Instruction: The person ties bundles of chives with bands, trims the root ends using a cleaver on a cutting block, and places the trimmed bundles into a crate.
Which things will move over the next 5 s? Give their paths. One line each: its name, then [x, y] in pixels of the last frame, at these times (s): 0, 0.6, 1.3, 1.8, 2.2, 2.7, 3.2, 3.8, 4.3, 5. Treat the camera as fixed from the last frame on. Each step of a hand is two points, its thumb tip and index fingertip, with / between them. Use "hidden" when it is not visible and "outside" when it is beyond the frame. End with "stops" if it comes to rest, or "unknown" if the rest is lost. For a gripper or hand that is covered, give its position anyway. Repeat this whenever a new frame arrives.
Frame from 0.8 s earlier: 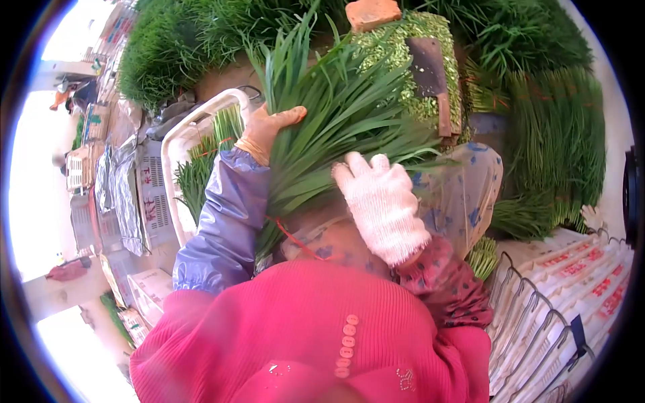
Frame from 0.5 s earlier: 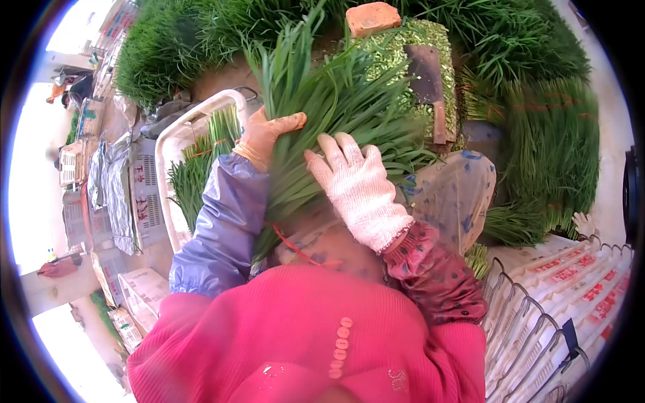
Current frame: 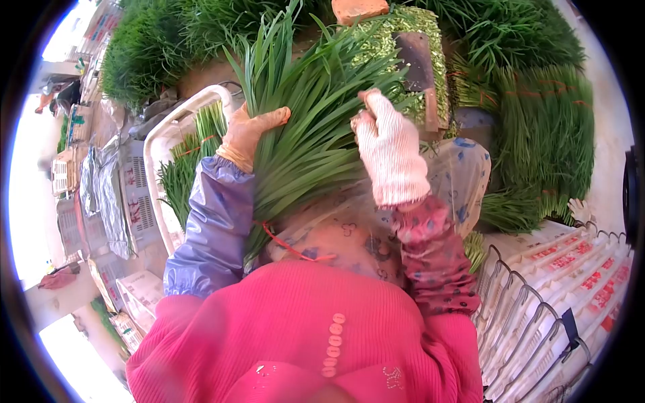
chive bundle tied with a red band: [300, 143] [305, 137] [286, 178] [289, 163] [254, 106] [71, 207] [160, 216] [203, 177] [193, 179] [193, 179]
left hand: [284, 111]/[280, 99] [293, 116]/[291, 102] [238, 95]/[243, 76] [262, 225]/[251, 190] [274, 172]/[248, 112] [93, 176]/[88, 158] [160, 215]/[151, 198] [199, 166]/[188, 159] [150, 149]/[147, 147] [182, 156]/[181, 160]
right hand: [359, 115]/[362, 100] [349, 122]/[356, 111] [345, 175]/[313, 131] [343, 182]/[337, 143] [332, 161]/[342, 111] [331, 127]/[323, 89] [357, 178]/[357, 155] [355, 192]/[354, 177] [358, 190]/[359, 179] [360, 188]/[363, 178]

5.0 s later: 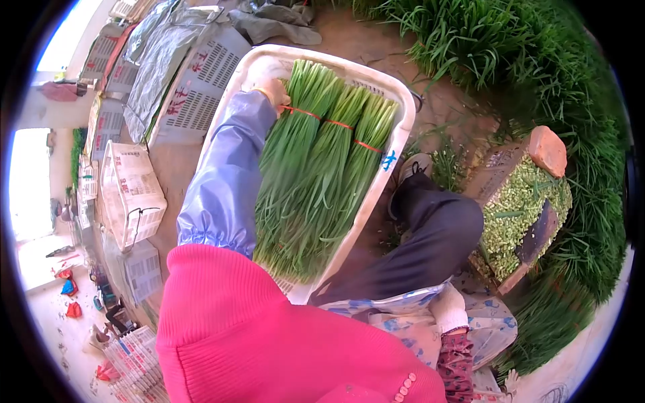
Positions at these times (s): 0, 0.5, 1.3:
left hand: [286, 103]/[281, 105] [284, 74]/[285, 78] [280, 49]/[279, 49]

